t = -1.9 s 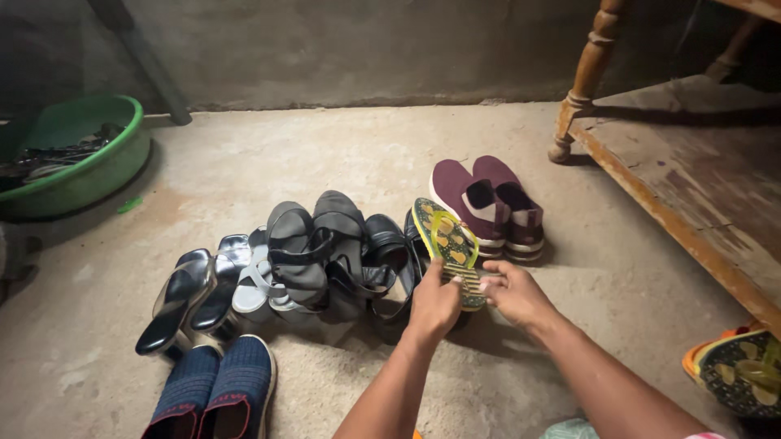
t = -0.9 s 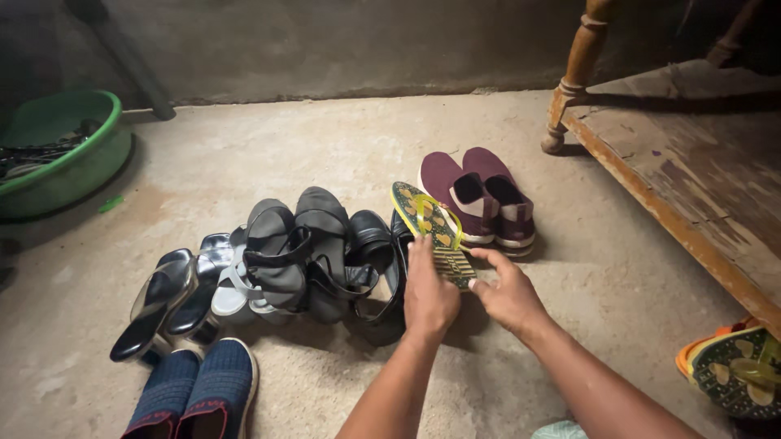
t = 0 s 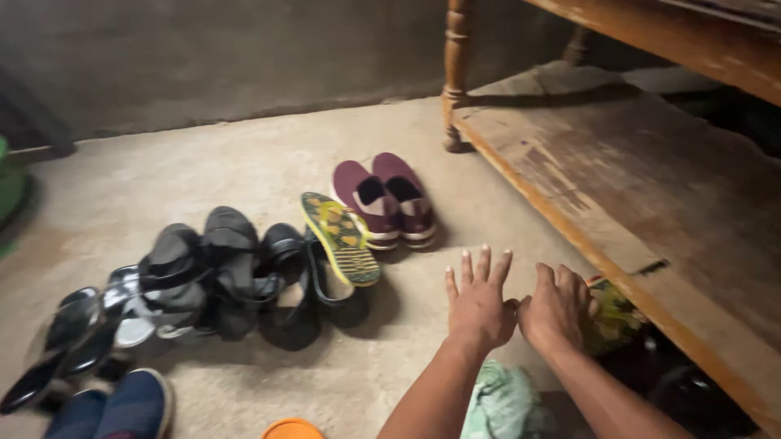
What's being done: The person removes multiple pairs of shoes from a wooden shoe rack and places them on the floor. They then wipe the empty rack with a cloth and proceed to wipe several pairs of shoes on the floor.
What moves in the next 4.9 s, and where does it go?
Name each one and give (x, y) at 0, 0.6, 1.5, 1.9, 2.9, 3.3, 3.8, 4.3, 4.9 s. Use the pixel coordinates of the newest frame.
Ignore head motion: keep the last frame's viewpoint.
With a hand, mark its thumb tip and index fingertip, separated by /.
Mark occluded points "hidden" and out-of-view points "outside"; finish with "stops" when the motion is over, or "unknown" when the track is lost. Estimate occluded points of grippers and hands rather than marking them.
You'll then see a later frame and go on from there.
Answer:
green heart-print flip-flop: (340, 238) (340, 238) (340, 238) (340, 238) (340, 238) (324, 219) (340, 237) stops
green heart-print flip-flop: (614, 317) (587, 300) (405, 266) (333, 247) (291, 245) (279, 236) (288, 248) stops
small orange flip-flop: (594, 282) (594, 282) (594, 282) (594, 282) (594, 282) (594, 282) (594, 282) (594, 282) (565, 315)
left hand: (515, 304)/(506, 252) (571, 340)/(581, 291) (362, 249)/(352, 237) (288, 249)/(278, 241) (281, 258)/(254, 239) (298, 256)/(273, 233) (376, 269)/(357, 243) (516, 298)/(503, 268) (530, 325)/(528, 294)
right hand: (524, 300)/(540, 264) (580, 330)/(585, 299) (437, 267)/(438, 261) (357, 259)/(352, 261) (322, 247)/(329, 231) (325, 255)/(330, 234) (408, 265)/(410, 242) (533, 300)/(534, 281) (569, 327)/(570, 299)

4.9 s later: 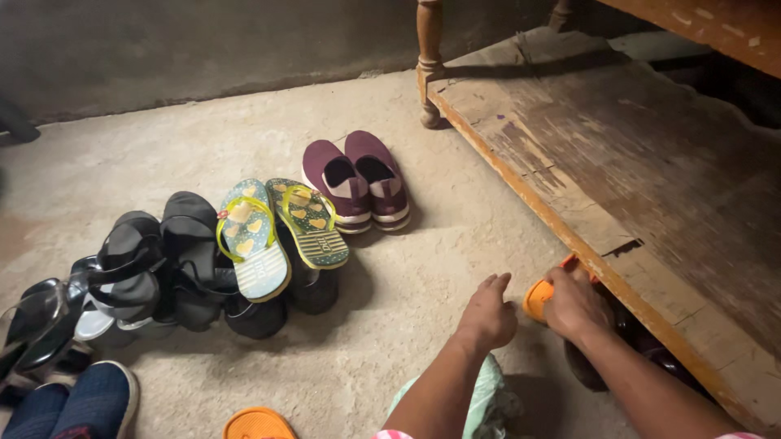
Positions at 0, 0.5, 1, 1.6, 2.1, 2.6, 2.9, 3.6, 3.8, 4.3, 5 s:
small orange flip-flop: (545, 294) (463, 288) (316, 337) (237, 410) (240, 418) (215, 426) (197, 409) (170, 410) (170, 406) (158, 407) (158, 407)
small orange flip-flop: (259, 426) (259, 426) (259, 426) outside (238, 389) (246, 380) (227, 383) (203, 380) stops
left hand: (506, 307)/(506, 275) (420, 291)/(405, 265) (252, 325)/(249, 312) (169, 379)/(172, 357) (178, 377)/(183, 349) (182, 415)/(177, 388) (163, 402)/(163, 388) (136, 409)/(142, 388) (157, 402)/(146, 369) (240, 360)/(223, 310) (470, 330)/(466, 272)
right hand: (547, 308)/(549, 278) (436, 290)/(444, 273) (299, 330)/(293, 310) outside/(264, 381) (252, 370)/(259, 338) (268, 380)/(272, 343) (254, 383)/(257, 351) (225, 389)/(233, 345) (224, 391)/(237, 342) (272, 352)/(278, 309) (471, 295)/(481, 272)

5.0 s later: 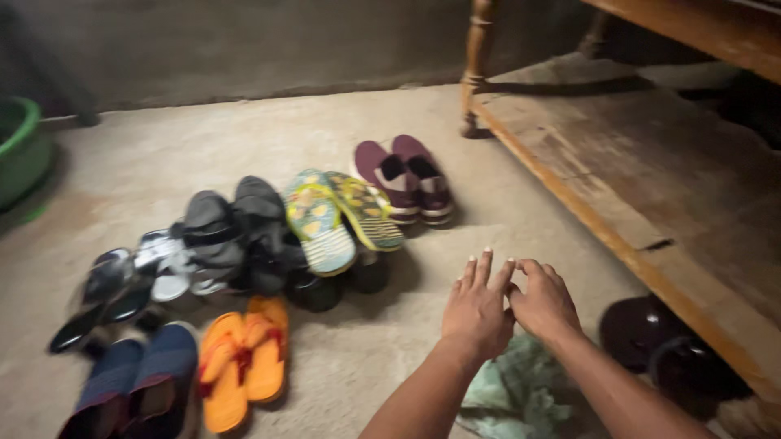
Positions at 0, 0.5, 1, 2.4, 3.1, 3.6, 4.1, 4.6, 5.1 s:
pair of black sandals with gold straps: (669, 354) (687, 360) (660, 346) (525, 309) (464, 255) (308, 306) (109, 348) (60, 330) (76, 344)
left hand: (510, 313)/(509, 261) (605, 348)/(608, 294) (596, 354)/(593, 302) (500, 322)/(487, 290) (438, 262)/(411, 241) (295, 338)/(272, 311) (79, 385)/(64, 353) (19, 353)/(5, 333) (82, 340)/(24, 291)
right hand: (508, 285)/(518, 266) (602, 324)/(632, 300) (611, 349)/(628, 327) (556, 317)/(508, 292) (483, 241)/(477, 217) (328, 304)/(324, 264) (164, 370)/(144, 317) (137, 331)/(80, 330) (157, 329)/(105, 301)

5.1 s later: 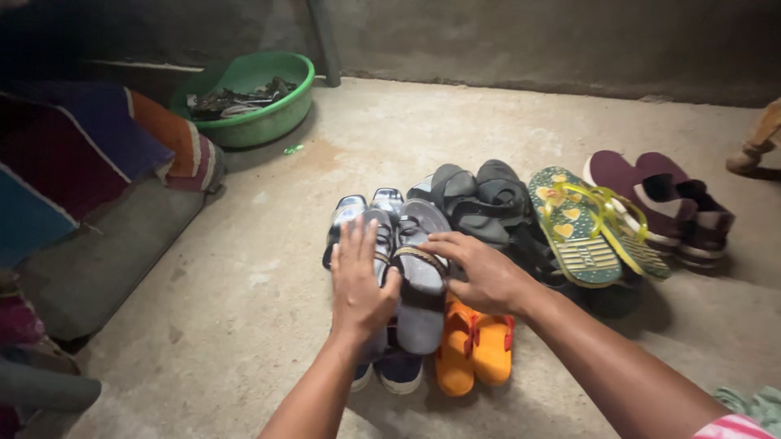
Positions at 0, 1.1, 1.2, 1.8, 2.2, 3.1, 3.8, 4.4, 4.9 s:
pair of black sandals with gold straps: (400, 274) (409, 218) stops
light green cloth: (750, 406) outside outside outside outside outside outside outside outside
left hand: (394, 272)/(370, 221) (747, 426)/(729, 340) outside/(742, 350) outside outside outside outside outside outside
right hand: (452, 284)/(421, 247) outside/(718, 392) outside/(735, 427) outside outside outside outside outside outside

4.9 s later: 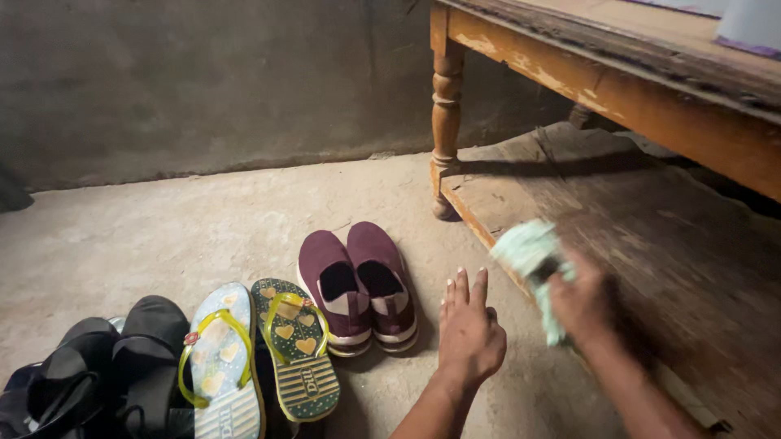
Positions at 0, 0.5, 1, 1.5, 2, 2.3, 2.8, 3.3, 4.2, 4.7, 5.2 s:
light green cloth: (533, 266) (548, 221) (504, 277) (467, 343) (434, 384) (403, 397) outside outside outside outside outside
left hand: (488, 319)/(480, 270) (468, 311)/(456, 265) (459, 325)/(452, 276) (425, 331)/(409, 304) (364, 378)/(348, 362) (360, 389)/(346, 373) (332, 419)/(341, 408) (254, 431)/(268, 428) (245, 430)/(294, 407) outside/(312, 422) outside/(238, 421)
right hand: (557, 277)/(561, 248) (549, 246)/(537, 215) (522, 272)/(509, 260) (475, 320)/(453, 311) (471, 366)/(458, 353) (447, 379)/(426, 357) (403, 421)/(369, 415) outside/(290, 438) (316, 438)/(313, 420) (315, 436)/(322, 421) outside/(321, 398)

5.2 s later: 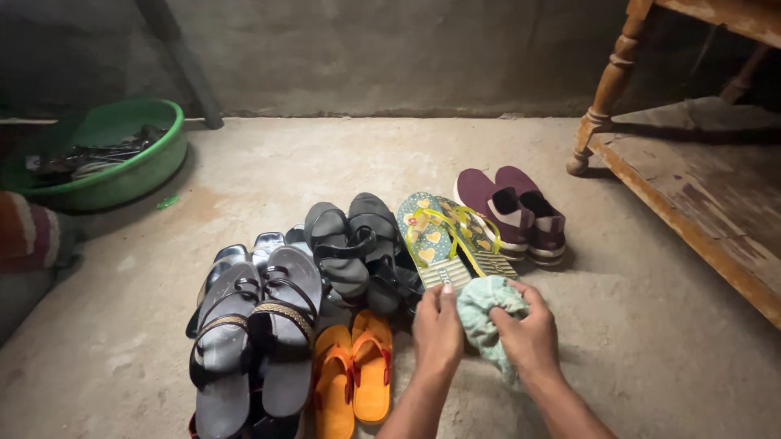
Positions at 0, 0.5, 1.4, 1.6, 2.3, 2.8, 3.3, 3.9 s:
green heart-print flip-flop: (478, 240) (478, 240) (478, 230) (478, 230) (573, 306) (582, 375) (607, 417) (606, 396)
green heart-print flip-flop: (432, 244) (432, 244) (432, 235) (433, 233) (523, 295) (540, 413) (496, 417) (487, 424)
light green cloth: (489, 317) (479, 307) (484, 292) (485, 293) (577, 377) outside (563, 373) (519, 365)
left hand: (445, 288)/(443, 285) (422, 285)/(414, 277) (454, 261)/(446, 258) (456, 259)/(448, 257) (528, 321)/(510, 315) (516, 395)/(500, 368) (479, 403)/(475, 373) (473, 415)/(469, 369)
right hand: (495, 308)/(510, 282) (481, 298)/(486, 267) (462, 265)/(456, 252) (464, 267)/(463, 249) (572, 355)/(551, 331) (596, 432)/(576, 402) (570, 370)/(562, 326) (501, 392)/(485, 362)

